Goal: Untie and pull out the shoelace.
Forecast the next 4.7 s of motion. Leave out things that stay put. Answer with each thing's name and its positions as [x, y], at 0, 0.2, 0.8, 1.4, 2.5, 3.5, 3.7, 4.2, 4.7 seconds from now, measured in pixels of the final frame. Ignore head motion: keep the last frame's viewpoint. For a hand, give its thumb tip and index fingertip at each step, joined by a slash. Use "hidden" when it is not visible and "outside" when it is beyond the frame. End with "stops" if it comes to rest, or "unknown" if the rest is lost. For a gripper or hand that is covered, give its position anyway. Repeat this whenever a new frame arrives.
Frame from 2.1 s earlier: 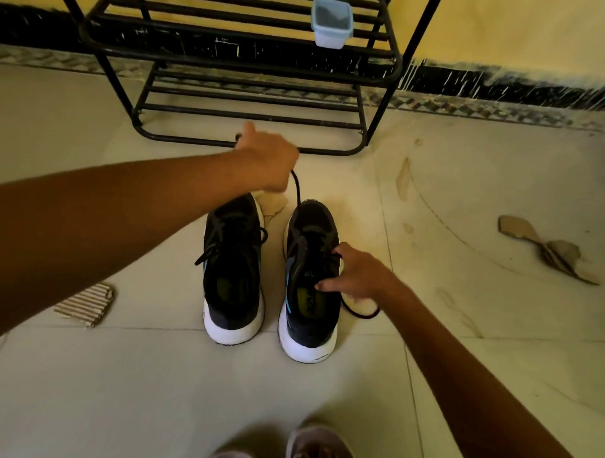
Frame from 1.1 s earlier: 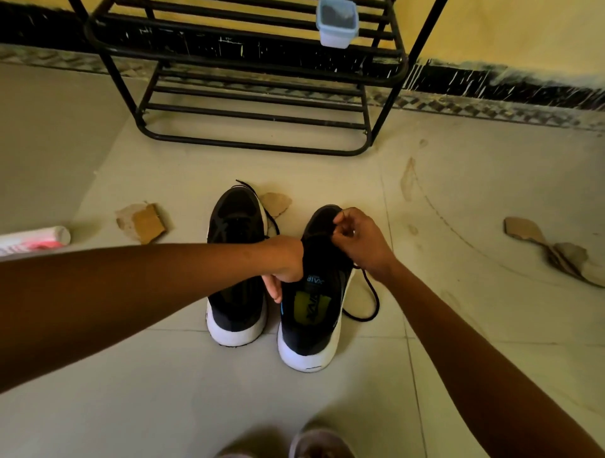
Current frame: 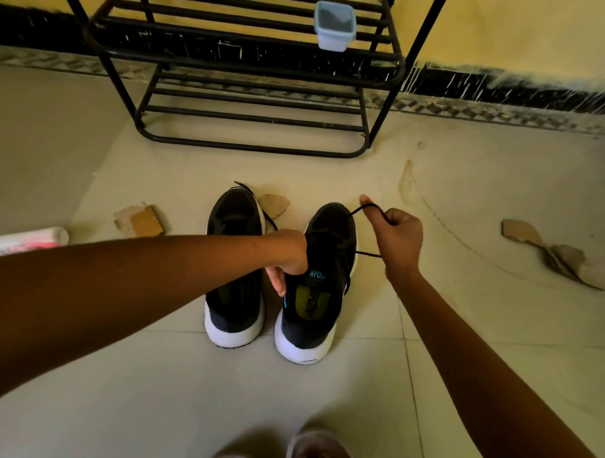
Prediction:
black shoelace: [369, 212] [372, 222] [380, 237] [371, 257] [307, 244] [294, 234] [300, 240] [307, 210] [282, 202]
left hand: [297, 269]/[298, 276] [301, 280]/[291, 288] [295, 282]/[290, 288] [319, 266]/[284, 268] [305, 229]/[276, 223] [302, 218]/[311, 211] [295, 233]/[302, 232] [308, 185]/[309, 190] [254, 180]/[267, 162]
right hand: [364, 196]/[383, 229] [360, 211]/[382, 219] [389, 192]/[417, 222] [375, 266]/[372, 241] [320, 265]/[324, 246] [321, 269]/[327, 248] stops

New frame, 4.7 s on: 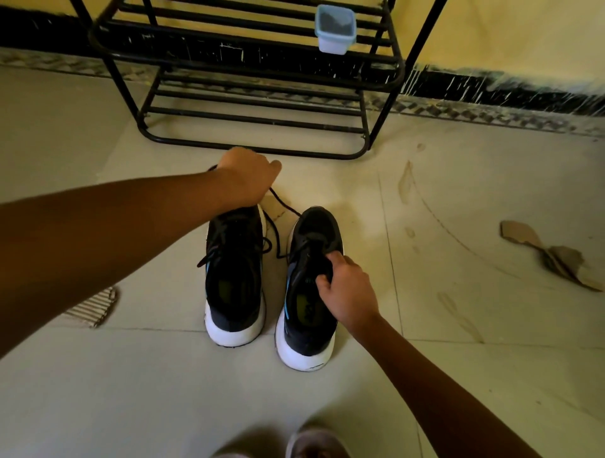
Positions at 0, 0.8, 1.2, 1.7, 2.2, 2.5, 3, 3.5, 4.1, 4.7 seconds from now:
black shoelace: [283, 203] [321, 240] [360, 194] [355, 229] [383, 236] [393, 240] [387, 241] [418, 182] [516, 175] [381, 229]
left hand: [256, 181]/[268, 163] [308, 264]/[289, 277] [299, 264]/[287, 280] [299, 265]/[285, 281] [296, 266]/[287, 277] [295, 265]/[285, 275] [299, 264]/[284, 279] [298, 264]/[287, 280] [302, 263]/[287, 283] [413, 214]/[415, 215]
right hand: [318, 270]/[324, 252] [324, 240]/[325, 239] [367, 205]/[369, 211] [334, 252]/[323, 238] [415, 244]/[408, 237] [431, 250]/[426, 246] [334, 235]/[332, 216] [444, 185]/[442, 173] [582, 136]/outside [400, 164]/[410, 151]

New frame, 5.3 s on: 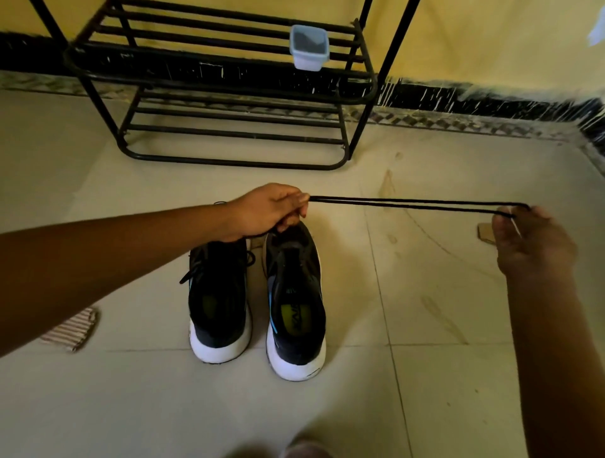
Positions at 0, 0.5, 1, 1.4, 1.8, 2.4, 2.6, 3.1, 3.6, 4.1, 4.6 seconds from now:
black shoelace: [411, 203] [410, 217] [419, 237] [390, 270] [362, 266] [399, 211] [395, 224] [339, 275] [330, 270] [332, 265] [338, 263]
left hand: [309, 196]/[305, 218] [269, 202]/[270, 222] [257, 214]/[259, 228] [316, 228]/[326, 223] [338, 230]/[347, 233] [280, 198]/[288, 203] [278, 215]/[285, 214] [302, 224]/[306, 223] [299, 212]/[301, 216] [300, 200]/[306, 198] [295, 196]/[300, 196]

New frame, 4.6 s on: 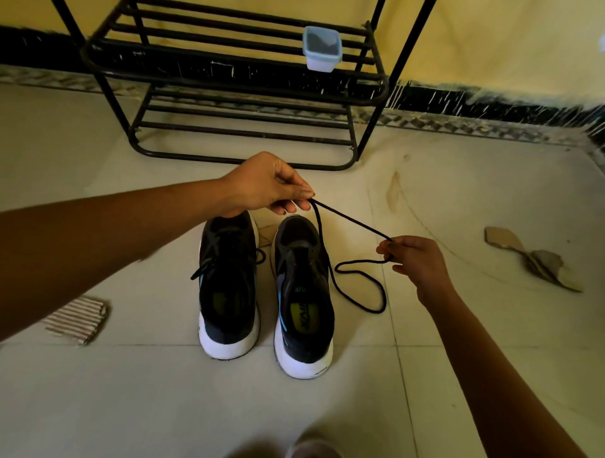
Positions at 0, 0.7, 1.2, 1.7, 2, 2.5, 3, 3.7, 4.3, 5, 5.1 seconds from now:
black shoelace: [348, 263] [350, 278] [371, 274] [402, 212] [473, 211] [381, 287] [379, 297] stops
black shoelace: [228, 257] [228, 257] [228, 257] [228, 257] [228, 257] [228, 257] [228, 257] [222, 262] [220, 253] [195, 265] [207, 270]
left hand: [308, 195]/[312, 195] [341, 227]/[346, 218] [322, 211]/[327, 206] [283, 198]/[285, 192] [294, 225]/[298, 218] [248, 257]/[244, 249] [216, 273]/[214, 258] [219, 257]/[213, 256] [215, 227]/[217, 236] [191, 246]/[185, 248] [213, 269]/[208, 255]
right hand: [384, 246]/[380, 245] [326, 243]/[325, 225] [364, 228]/[355, 232] [441, 215]/[436, 210] [506, 187]/[516, 172] [361, 333]/[361, 325] [299, 270]/[295, 264] [236, 271]/[244, 260] [234, 272]/[241, 261] [240, 276]/[246, 268] [233, 279]/[243, 269]

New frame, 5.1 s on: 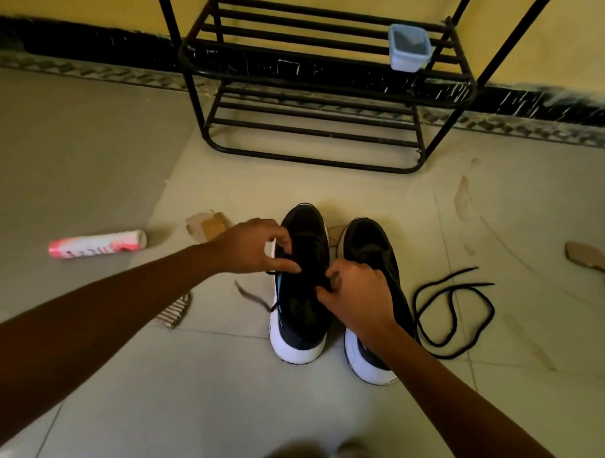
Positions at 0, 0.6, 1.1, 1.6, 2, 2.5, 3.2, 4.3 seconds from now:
black sneaker with white sole: [301, 283] [301, 284] [306, 283] [311, 284] [314, 286] stops
black shoelace: [291, 269] [297, 267] [314, 261] [313, 263] [318, 261] [319, 229] [321, 252] [319, 255]
left hand: [297, 268]/[289, 254] [297, 276]/[289, 263] [309, 266]/[313, 248] [302, 260]/[314, 255] [313, 263]/[317, 261] [298, 201]/[296, 218] [313, 261]/[305, 264] [318, 249]/[313, 253]
right hand: [314, 279]/[321, 270] [306, 269]/[305, 260] [332, 234]/[331, 252] [346, 278]/[336, 280] [323, 264]/[320, 262] [353, 232]/[353, 234] [336, 275]/[344, 251] [333, 277]/[339, 283]

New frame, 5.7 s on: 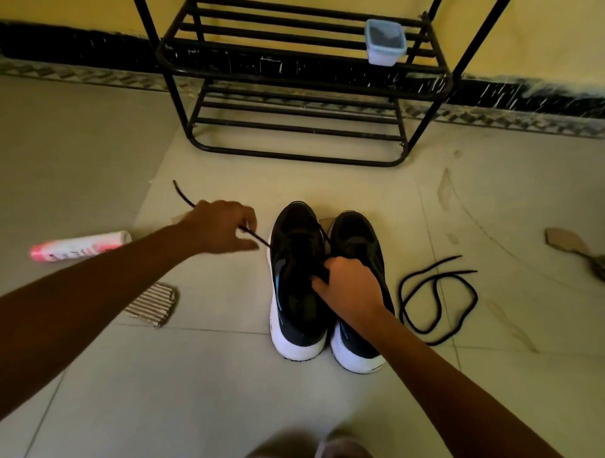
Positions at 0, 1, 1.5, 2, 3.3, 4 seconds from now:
black shoelace: [265, 242] [306, 252] [306, 253] [319, 244] [309, 255] [307, 252]
left hand: [261, 244]/[253, 229] [288, 281]/[275, 283] [288, 280]/[275, 281] [290, 279]/[279, 282] [307, 259]/[300, 256] [308, 257]/[297, 245]
right hand: [310, 271]/[323, 279] [332, 226]/[334, 221] [312, 240]/[313, 252] [337, 227]/[345, 219] [315, 275]/[320, 268] [317, 274]/[322, 273]

